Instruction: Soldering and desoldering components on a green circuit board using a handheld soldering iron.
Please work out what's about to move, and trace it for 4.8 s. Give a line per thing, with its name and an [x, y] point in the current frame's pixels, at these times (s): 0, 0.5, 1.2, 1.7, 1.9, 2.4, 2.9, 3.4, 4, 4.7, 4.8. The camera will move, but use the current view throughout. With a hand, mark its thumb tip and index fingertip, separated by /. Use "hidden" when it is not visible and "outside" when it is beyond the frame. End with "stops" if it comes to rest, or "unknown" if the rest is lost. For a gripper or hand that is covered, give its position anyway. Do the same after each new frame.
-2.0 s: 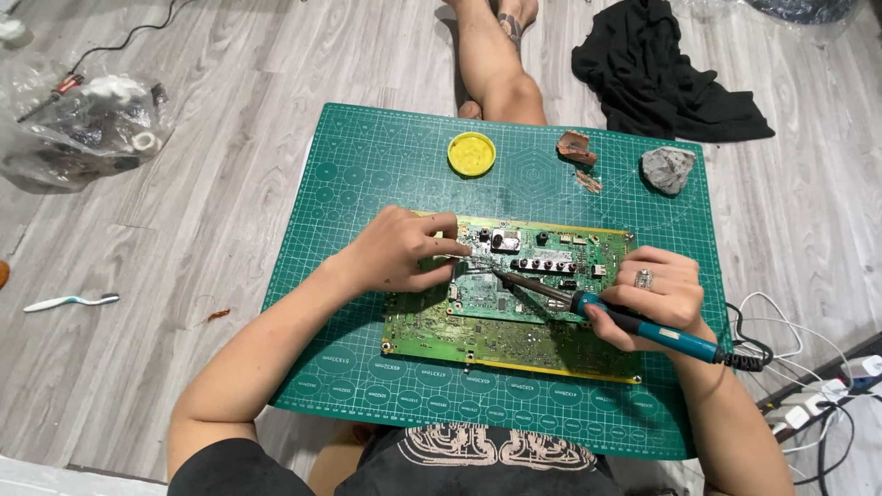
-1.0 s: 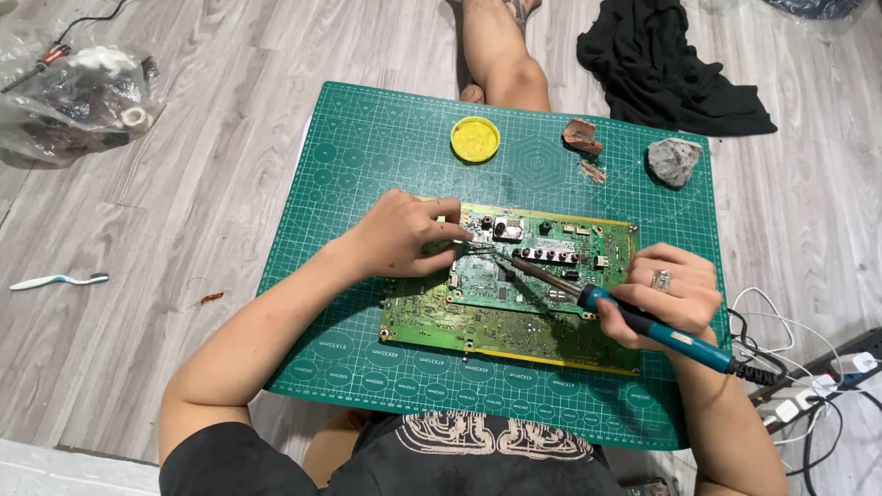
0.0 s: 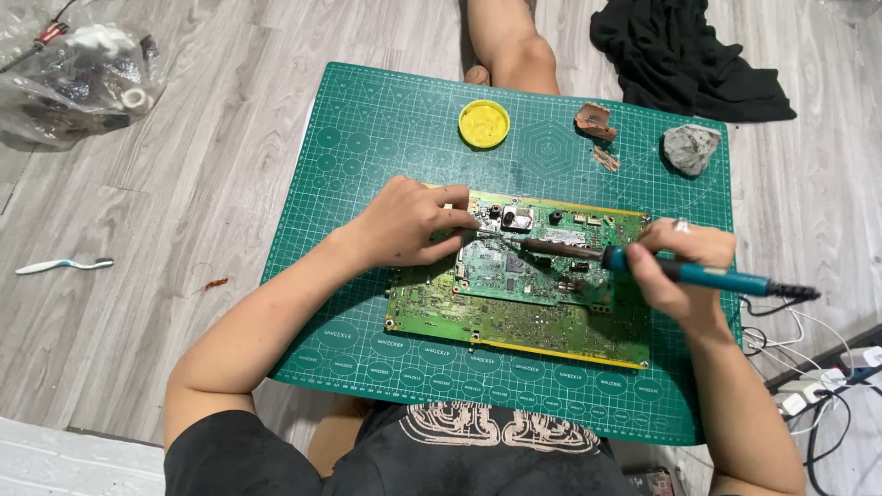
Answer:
teal soldering iron: [650, 266] [697, 230] [723, 234] [761, 227] [757, 229] [781, 231] stops
small green circuit board with connectors: [537, 255] [537, 255] [537, 255] [537, 255] [537, 256] [541, 246] [548, 296] [552, 298] [544, 285] [521, 259] [523, 260]
metal tweezers: [482, 233] [488, 234] [484, 208] [488, 214] [488, 214] [469, 240] [446, 270] [466, 313] [454, 290] [457, 227] [459, 224]
left hand: [459, 232]/[468, 224] [461, 241]/[476, 228] [472, 215]/[477, 199] [483, 217]/[486, 205] [482, 218]/[490, 205] [478, 206]/[491, 201] [474, 271]/[485, 273] [491, 268]/[489, 274] [482, 247]/[499, 247] [473, 217]/[475, 210] [471, 220]/[475, 213]
right hand: [631, 252]/[629, 257] [685, 218]/[675, 225] [717, 210]/[706, 235] [778, 200]/[757, 215] [768, 203]/[742, 222] [798, 205]/[783, 210] [798, 201]/[776, 212] [794, 203]/[777, 213] [794, 203]/[775, 209] [789, 203]/[772, 213] [789, 202]/[772, 217]

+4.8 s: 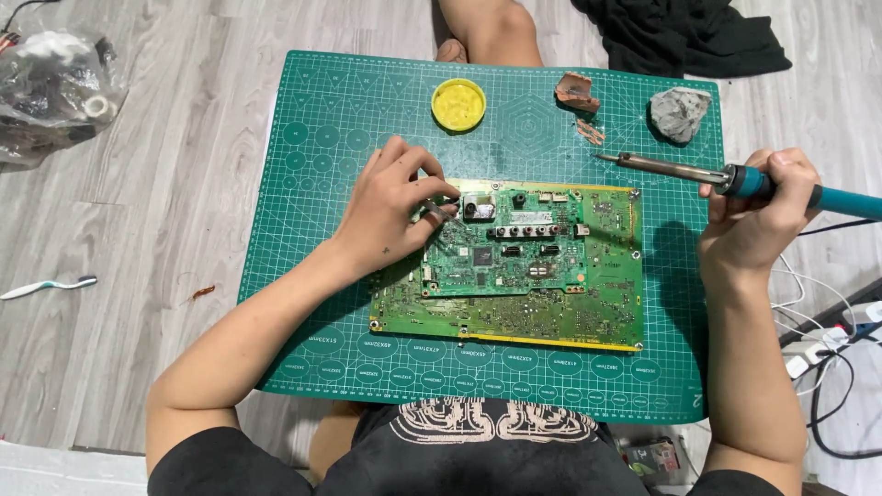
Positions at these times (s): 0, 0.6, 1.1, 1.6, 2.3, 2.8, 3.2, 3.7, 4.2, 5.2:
teal soldering iron: [776, 190] [729, 205] [695, 231] [660, 243] [651, 257] [648, 261] [650, 265] [654, 259] stops
metal tweezers: [434, 211] [443, 211] [445, 209] [443, 232] [458, 246] [465, 254] [468, 257] [471, 259] stops
left hand: [446, 205]/[450, 197] [449, 206]/[455, 198] [453, 203]/[459, 192] [436, 209]/[466, 182] [443, 237]/[445, 221] [447, 246]/[454, 221] [454, 250]/[446, 233] [467, 259]/[449, 237] [472, 262]/[448, 244] [468, 257]/[446, 247]
right hand: [789, 158]/[771, 177] [728, 175]/[716, 208] [690, 206]/[685, 239] [638, 220]/[656, 250] [626, 242]/[645, 255] [620, 248]/[639, 262] [625, 255]/[643, 263] [629, 246]/[648, 259] [637, 246]/[653, 263] [634, 247]/[653, 265]

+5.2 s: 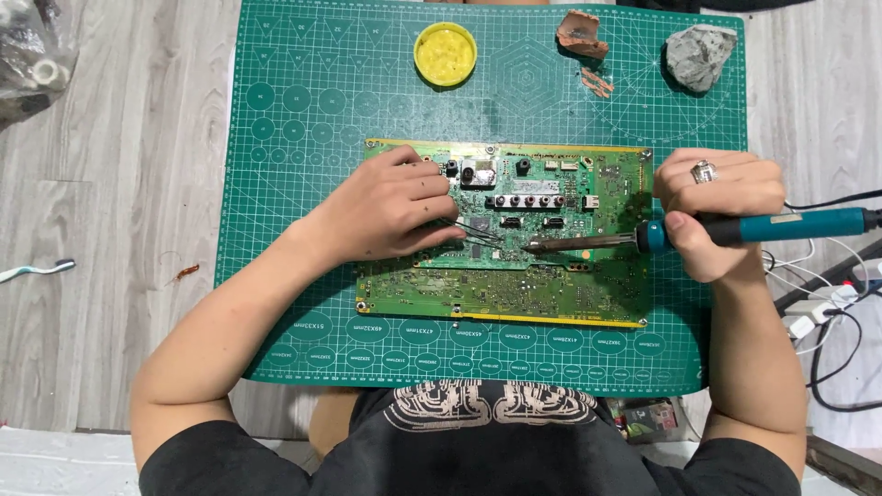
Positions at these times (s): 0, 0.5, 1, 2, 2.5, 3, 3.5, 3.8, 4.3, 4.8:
teal soldering iron: [692, 233] [690, 235] [692, 231] [702, 227] [693, 206] [687, 196] [694, 192] [695, 194] [686, 193] [682, 187]
right hand: [663, 214]/[684, 235] [659, 213]/[684, 235] [664, 212]/[682, 233] [679, 200]/[705, 231] [627, 221]/[685, 208] [642, 187]/[683, 191] [656, 175]/[694, 183] [655, 181]/[701, 189] [650, 180]/[672, 182] [627, 184]/[654, 180]

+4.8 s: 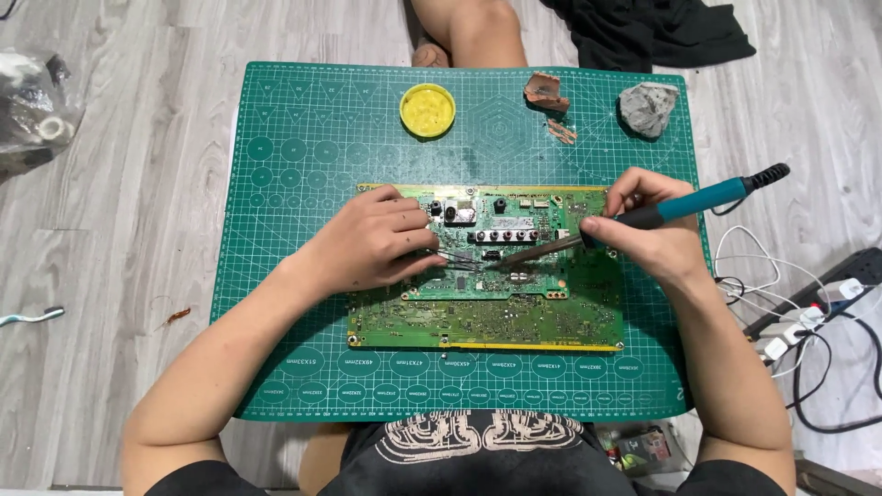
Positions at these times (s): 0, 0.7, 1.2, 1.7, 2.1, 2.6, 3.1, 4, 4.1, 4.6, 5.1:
teal soldering iron: [631, 222] [639, 217] [637, 221] [644, 226] [645, 231] [645, 233] [644, 231] [642, 231] [643, 230] stops
right hand: [586, 221]/[608, 217] [606, 201]/[632, 214] [606, 209]/[634, 216] [615, 212]/[641, 218] [620, 216]/[648, 227] [618, 219]/[645, 228] [616, 215]/[643, 226] stops

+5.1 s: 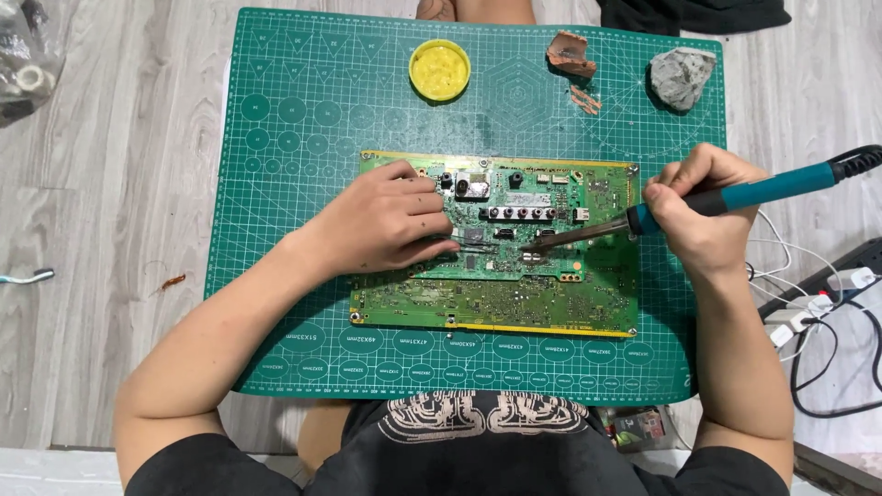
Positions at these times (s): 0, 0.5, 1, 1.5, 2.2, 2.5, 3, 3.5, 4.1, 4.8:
teal soldering iron: [685, 208] [681, 210] [677, 212] [677, 216] [674, 217] [671, 222] stops
right hand: [650, 187]/[680, 201] [651, 190]/[681, 203] [647, 193]/[677, 206] [649, 198]/[678, 211] [646, 199]/[676, 215] [644, 204]/[676, 219] [647, 207]/[675, 225] [643, 210]/[673, 224] stops

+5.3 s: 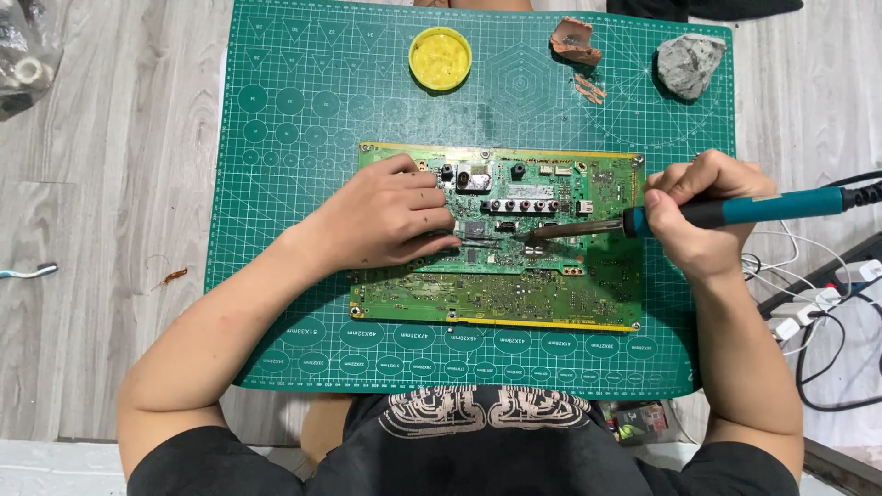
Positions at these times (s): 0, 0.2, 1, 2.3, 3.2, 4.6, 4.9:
teal soldering iron: [679, 216] [677, 216] [672, 220] [678, 217] [672, 228] stops
right hand: [652, 195]/[684, 210] [648, 196]/[682, 212] [645, 201]/[677, 218] [650, 199]/[682, 212] [643, 210]/[673, 225] [641, 211]/[672, 227] [636, 214]/[669, 229]

